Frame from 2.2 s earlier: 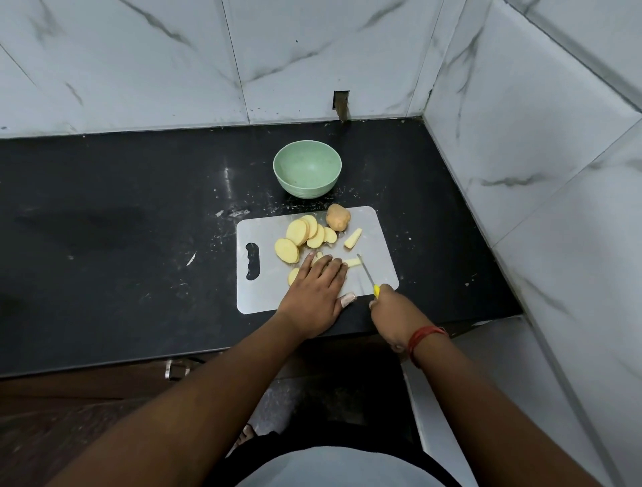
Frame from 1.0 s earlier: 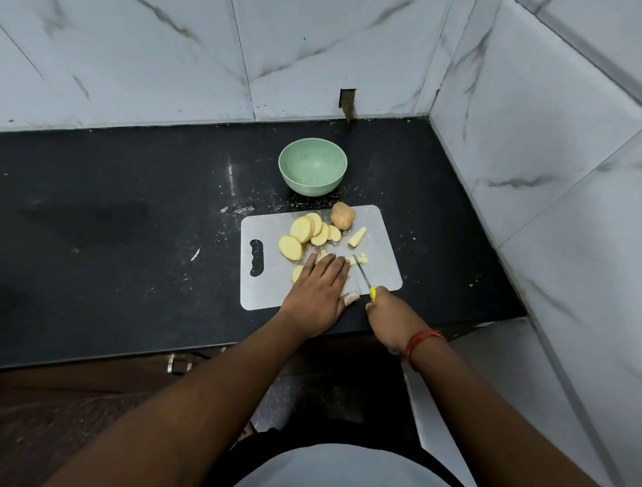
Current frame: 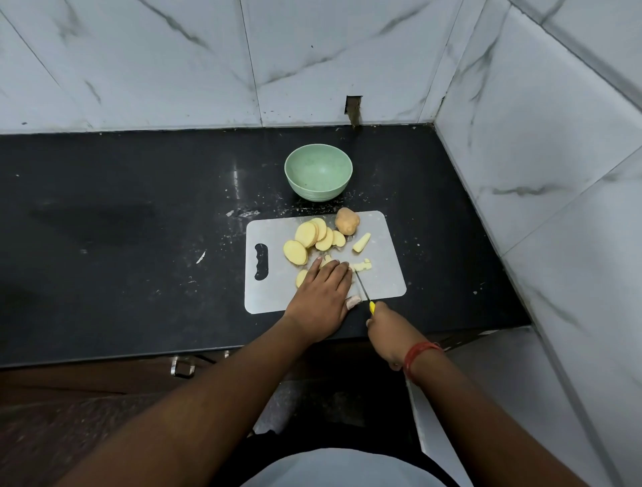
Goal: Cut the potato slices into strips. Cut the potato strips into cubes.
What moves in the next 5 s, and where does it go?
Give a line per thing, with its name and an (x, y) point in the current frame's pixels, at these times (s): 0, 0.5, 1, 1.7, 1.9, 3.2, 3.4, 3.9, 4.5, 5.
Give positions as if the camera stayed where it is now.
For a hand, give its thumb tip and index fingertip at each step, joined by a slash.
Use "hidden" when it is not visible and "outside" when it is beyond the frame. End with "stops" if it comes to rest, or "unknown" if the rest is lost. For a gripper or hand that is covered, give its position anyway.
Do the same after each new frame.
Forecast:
yellow-handled knife: (368, 298) (390, 285) (399, 291) (350, 286) (336, 293) (330, 288) (328, 289) (326, 298) (324, 296) (327, 301)
left hand: (354, 296)/(345, 271) (365, 296)/(357, 265) (373, 290)/(361, 260) (311, 297)/(302, 288) (308, 298)/(301, 286) (308, 304)/(305, 291) (311, 304)/(305, 283) stops
right hand: (372, 319)/(374, 320) (386, 303)/(387, 308) (394, 308)/(394, 316) (352, 301)/(356, 307) (340, 309)/(346, 313) (331, 303)/(335, 307) (329, 305)/(334, 310) (327, 313)/(332, 316) (328, 313)/(332, 314) (334, 317)/(335, 317)

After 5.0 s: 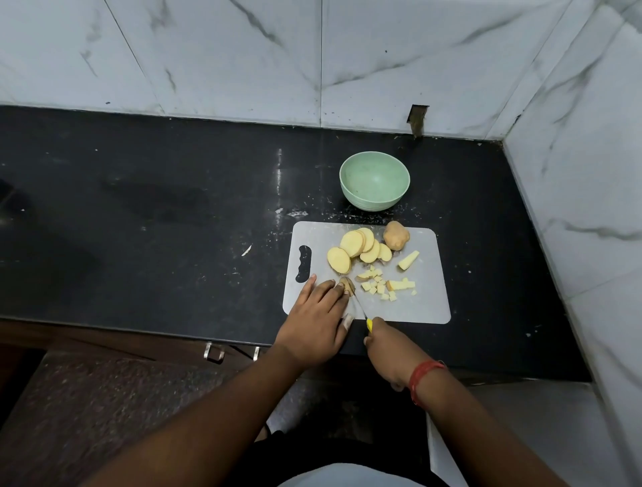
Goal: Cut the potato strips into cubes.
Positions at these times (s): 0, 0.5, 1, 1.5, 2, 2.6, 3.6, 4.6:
yellow-handled knife: (365, 315) (373, 315) (362, 308) (362, 305) (362, 302) (363, 299) (380, 300) (367, 302)
right hand: (370, 334)/(371, 333) (375, 334)/(380, 338) (365, 326)/(370, 328) (366, 323)/(371, 324) (369, 321)/(372, 319) (373, 315)/(373, 312) (391, 317)/(393, 318) (370, 321)/(373, 324)

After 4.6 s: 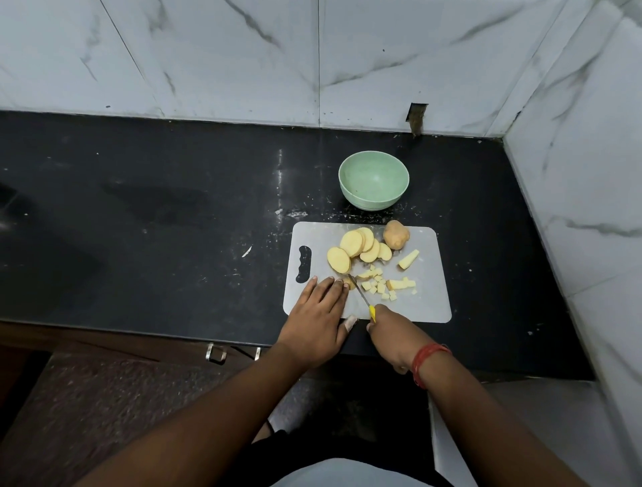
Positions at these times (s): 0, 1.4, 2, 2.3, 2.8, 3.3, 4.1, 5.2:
yellow-handled knife: (367, 302) (362, 306) (369, 320) (395, 306) (437, 290) (413, 300) (435, 295) (424, 317)
left hand: (352, 316)/(343, 285) (351, 317)/(342, 288) (351, 317)/(340, 288) (351, 315)/(341, 285) (401, 322)/(393, 289) (387, 317)/(377, 284) (392, 298)/(387, 282) (396, 299)/(386, 277)
right hand: (370, 321)/(373, 324) (364, 326)/(369, 328) (375, 341)/(376, 338) (392, 325)/(398, 334) (427, 308)/(429, 318) (414, 322)/(417, 325) (431, 313)/(432, 319) (422, 336)/(426, 339)

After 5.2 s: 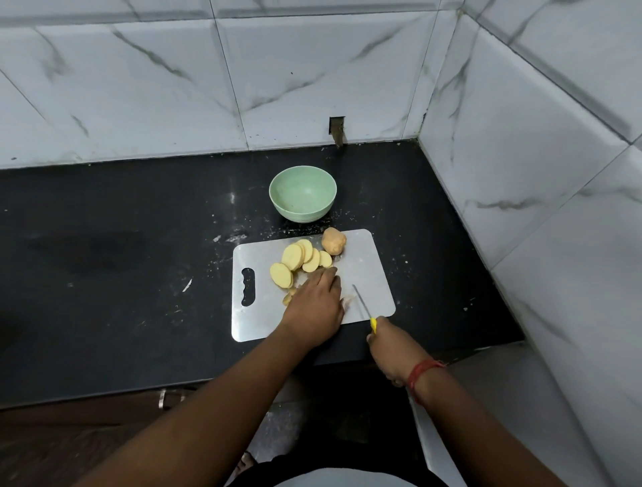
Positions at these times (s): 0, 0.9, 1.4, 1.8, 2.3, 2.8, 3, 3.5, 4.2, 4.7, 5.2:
yellow-handled knife: (369, 314) (376, 302) (369, 300) (371, 303) (368, 303) (365, 300) (365, 298) (366, 301) (384, 322) (378, 309) (385, 308)
left hand: (343, 302)/(331, 283) (355, 302)/(352, 280) (352, 318)/(354, 296) (353, 321)/(352, 296) (356, 323)/(354, 294) (356, 322)/(355, 296) (353, 321)/(354, 295) (356, 321)/(353, 294) (357, 323)/(353, 293) (360, 324)/(353, 294) (360, 309)/(354, 285)
right hand: (370, 332)/(375, 335) (372, 321)/(372, 326) (366, 318)/(368, 323) (369, 319)/(370, 324) (369, 320)/(371, 323) (375, 323)/(372, 319) (372, 321)/(370, 321) (375, 326)/(370, 323) (384, 343)/(387, 349) (383, 327)/(386, 329) (385, 325)/(386, 330)

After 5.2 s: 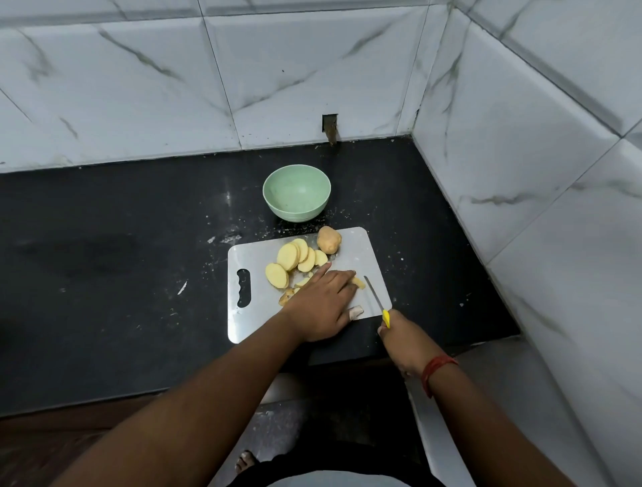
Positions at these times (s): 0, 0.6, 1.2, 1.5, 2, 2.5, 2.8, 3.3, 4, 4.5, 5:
yellow-handled knife: (381, 306) (374, 300) (375, 316) (368, 297) (373, 301) (366, 311) (366, 301) (362, 311) (357, 301) (365, 318) (393, 282)
left hand: (357, 307)/(351, 284) (357, 304)/(351, 277) (356, 304)/(351, 278) (354, 303)/(350, 279) (350, 303)/(345, 277) (348, 303)/(340, 281) (349, 307)/(340, 282) (348, 307)/(339, 282) (345, 307)/(339, 283) (347, 307)/(338, 284) (376, 305)/(369, 276)
right hand: (382, 323)/(383, 328) (374, 317)/(376, 322) (378, 336)/(379, 333) (371, 319)/(373, 319) (374, 321)/(377, 323) (371, 332)/(369, 330) (368, 322)/(370, 323) (366, 333)/(366, 332) (360, 322)/(361, 320) (367, 340)/(373, 346) (386, 300)/(385, 304)

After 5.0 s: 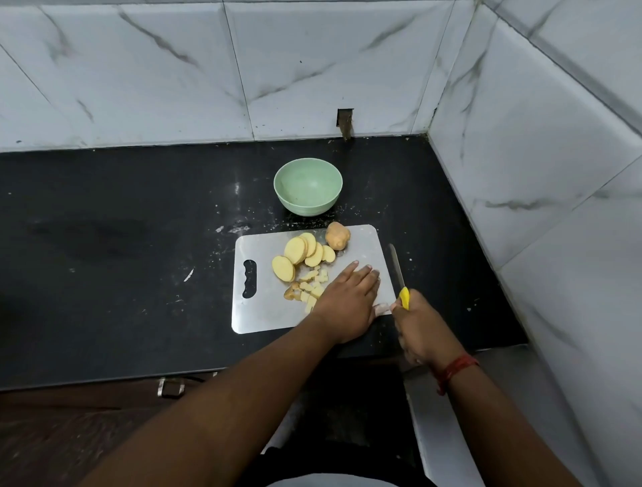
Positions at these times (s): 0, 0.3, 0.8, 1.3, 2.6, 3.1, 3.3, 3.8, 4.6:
yellow-handled knife: (401, 282) (391, 281) (378, 279) (395, 277) (372, 299) (373, 297) (373, 298) (376, 297) (383, 291)
small round potato slice: (328, 254) (328, 254) (328, 254) hidden (358, 288) (354, 278) (356, 279) (360, 281) (374, 278)
left hand: (382, 304)/(377, 275) (348, 300)/(335, 273) (341, 289)/(333, 267) (350, 272)/(334, 256) (348, 303)/(353, 284) (348, 301)/(345, 277) (350, 302)/(352, 279) (358, 298)/(359, 276) (360, 308)/(372, 279)
right hand: (393, 300)/(391, 304) (383, 300)/(385, 308) (371, 297)/(374, 306) (386, 292)/(388, 300) (372, 315)/(378, 319) (372, 313)/(377, 316) (373, 314)/(378, 317) (375, 312)/(377, 317) (383, 308)/(384, 308)

